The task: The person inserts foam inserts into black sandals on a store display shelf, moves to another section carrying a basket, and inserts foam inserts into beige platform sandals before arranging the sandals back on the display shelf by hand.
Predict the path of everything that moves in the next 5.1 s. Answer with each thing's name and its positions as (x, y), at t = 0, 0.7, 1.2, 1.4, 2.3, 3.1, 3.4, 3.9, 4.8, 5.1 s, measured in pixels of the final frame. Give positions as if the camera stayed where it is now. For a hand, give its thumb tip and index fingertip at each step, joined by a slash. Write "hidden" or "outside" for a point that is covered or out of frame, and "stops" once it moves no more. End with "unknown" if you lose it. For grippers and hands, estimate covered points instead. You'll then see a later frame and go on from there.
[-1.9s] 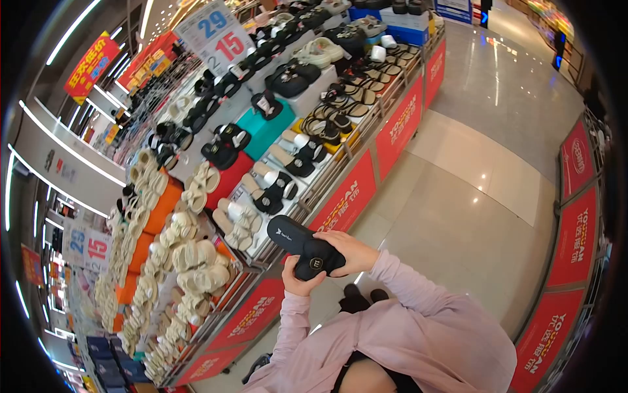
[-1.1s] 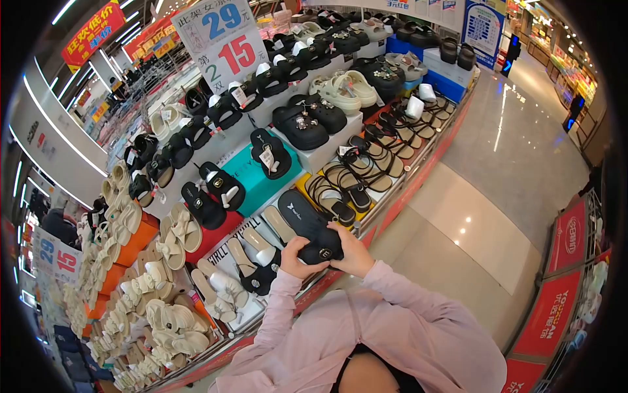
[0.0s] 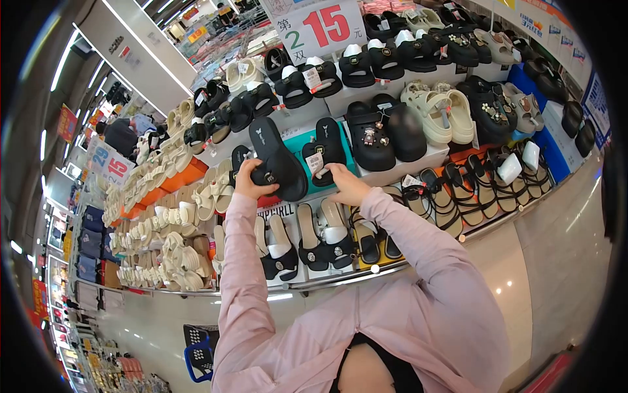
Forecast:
black slide sandal with gold buckle: (277, 160) (295, 159) (296, 159) (298, 159) (301, 159) (301, 154) (302, 154) (302, 155) (308, 149) (302, 142)
black slide sandal with price tag: (326, 152) (329, 153) (331, 153) (333, 153) (328, 152) (310, 148) (326, 147) (330, 136) (334, 139) (327, 153)
left hand: (275, 187)/(261, 165) (293, 175)/(290, 150) (295, 173)/(289, 150) (296, 174)/(290, 152) (301, 178)/(298, 151) (301, 172)/(295, 148) (303, 175)/(296, 151) (276, 176)/(258, 148) (321, 175)/(296, 129) (319, 178)/(315, 137)
right hand: (330, 199)/(327, 167) (327, 160)/(321, 145) (334, 161)/(327, 142) (338, 160)/(328, 143) (331, 158)/(326, 145) (289, 145)/(290, 118) (304, 134)/(314, 141) (307, 139)/(311, 142) (301, 133)/(309, 134) (318, 109)/(324, 105)

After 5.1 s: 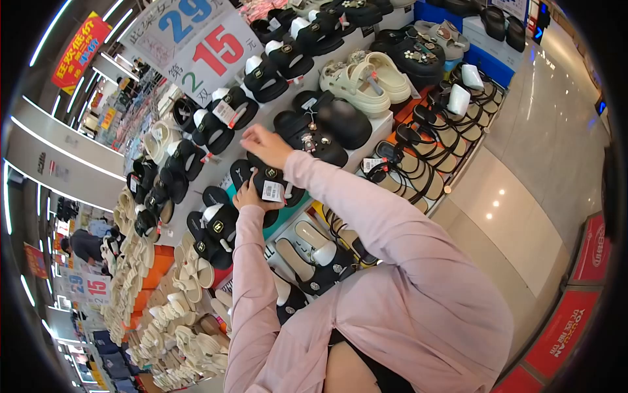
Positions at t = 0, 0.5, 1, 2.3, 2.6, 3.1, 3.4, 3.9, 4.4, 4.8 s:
white foam insert: (458, 100) (462, 88) (453, 100) (452, 81) (463, 71) (394, 167) (330, 213) (264, 252) (238, 178) (237, 186)
white foam insert: (472, 77) (472, 77) (472, 77) (470, 71) (482, 60) (405, 137) (331, 182) (263, 232) (245, 153) (248, 140)
left hand: (280, 209)/(255, 171) (276, 212)/(255, 173) (268, 207)/(252, 180) (266, 195)/(254, 178) (267, 194)/(256, 177) (279, 209)/(255, 175) (279, 211)/(259, 198) (267, 258)/(246, 240) (231, 175)/(216, 181) (238, 180)/(219, 187)
right hand: (243, 144)/(248, 135) (445, 92)/(457, 75) (451, 106)/(460, 89) (454, 87)/(461, 72) (463, 75)/(472, 58) (400, 189)/(398, 142) (338, 239)/(321, 198) (281, 270)/(253, 247) (252, 168)/(245, 146) (257, 145)/(250, 122)

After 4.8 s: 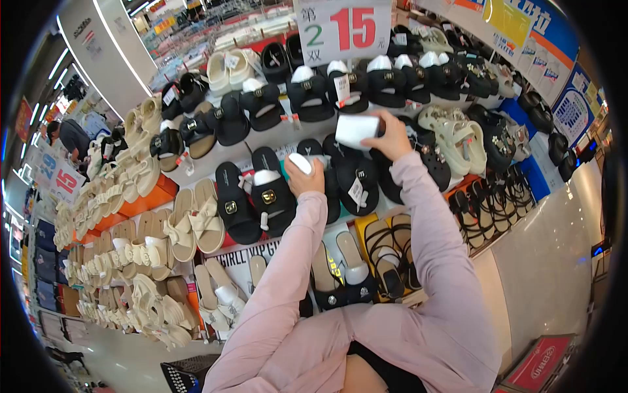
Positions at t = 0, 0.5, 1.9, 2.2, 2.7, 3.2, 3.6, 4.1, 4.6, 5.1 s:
white foam insert: (357, 131) (345, 151) (349, 142) (340, 142) (341, 148) (355, 136) (349, 151) stops
right hand: (365, 141)/(371, 116) (342, 142)/(342, 125) (353, 133)/(359, 118) (343, 146)/(352, 133) (342, 158)/(356, 141) (367, 142)/(358, 123) (347, 139)/(344, 141) (333, 156)/(342, 146) (332, 184)/(343, 136) (338, 158)/(351, 149)

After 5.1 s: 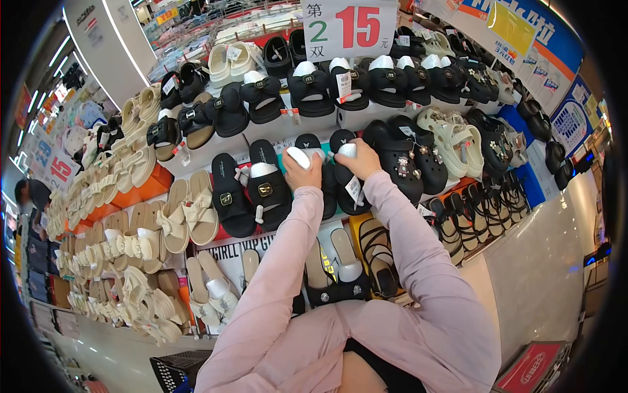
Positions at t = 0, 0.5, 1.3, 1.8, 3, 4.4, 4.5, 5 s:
white foam insert: (302, 157) (304, 192) (315, 209) (290, 235) (361, 189) (343, 141) stops
white foam insert: (346, 151) (346, 147) (346, 144) (345, 204) (324, 257) stops
left hand: (315, 154)/(286, 148) (296, 191)/(296, 170) (315, 208)/(314, 190) (277, 235)/(299, 200) (359, 185)/(362, 160) (346, 192)/(341, 162) stops
right hand: (338, 154)/(350, 146) (338, 155)/(353, 146) (339, 145)/(351, 137) (337, 196)/(346, 180) (361, 219)/(374, 170) (344, 139)/(347, 127) (336, 143)/(350, 128) (333, 151)/(337, 126)

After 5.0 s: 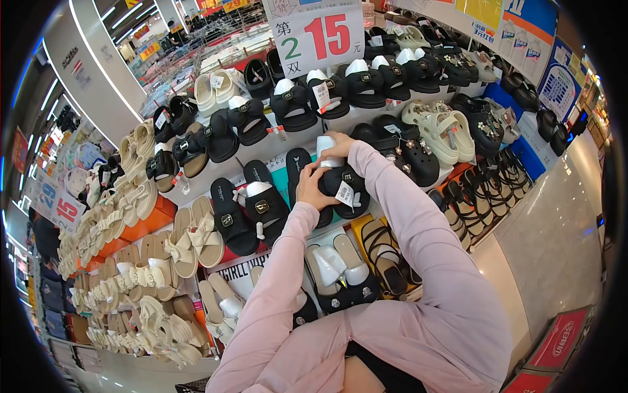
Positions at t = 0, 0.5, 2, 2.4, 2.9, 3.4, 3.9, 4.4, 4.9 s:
white foam insert: (330, 150) (320, 148) (338, 162) stops
white foam insert: (329, 264) (329, 264) (329, 264) (329, 264) (329, 264) (329, 264) (324, 262) (252, 302) (337, 274)
left hand: (338, 200)/(330, 172) (339, 200)/(330, 172) (341, 199)/(327, 162) (341, 200)/(329, 161) (341, 199)/(330, 163) (320, 217)/(305, 191) (335, 278)/(328, 259) (271, 306)/(245, 299) (280, 318)/(247, 301)
right hand: (322, 160)/(323, 135) (321, 161)/(329, 137) (329, 159)/(335, 154) (364, 184)/(339, 152) (363, 179)/(339, 156) (357, 169)/(342, 156) (361, 180)/(337, 151) (342, 210)/(345, 180) (335, 292)/(343, 269)

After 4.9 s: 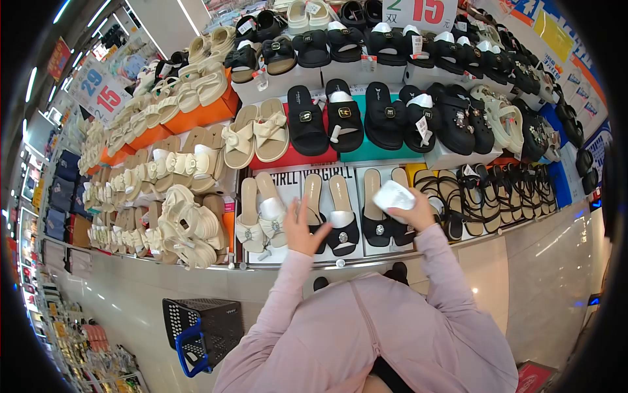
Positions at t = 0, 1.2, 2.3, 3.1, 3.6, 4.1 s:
white foam insert: (394, 197) (379, 216) (263, 255) (194, 276) (149, 214) (154, 213)
black shopping basket with blue handle: (202, 334) (202, 334) (202, 334) (170, 349) (151, 332) (146, 313)
left hand: (329, 225)/(304, 197) (286, 253)/(291, 228) (220, 362)/(192, 364) (185, 329)/(181, 331) (167, 326)/(165, 328) (154, 320)/(152, 321)
right hand: (390, 213)/(400, 195) (385, 237)/(383, 213) (257, 284)/(258, 262) (170, 302)/(169, 284) (130, 245)/(119, 216) (178, 236)/(167, 211)

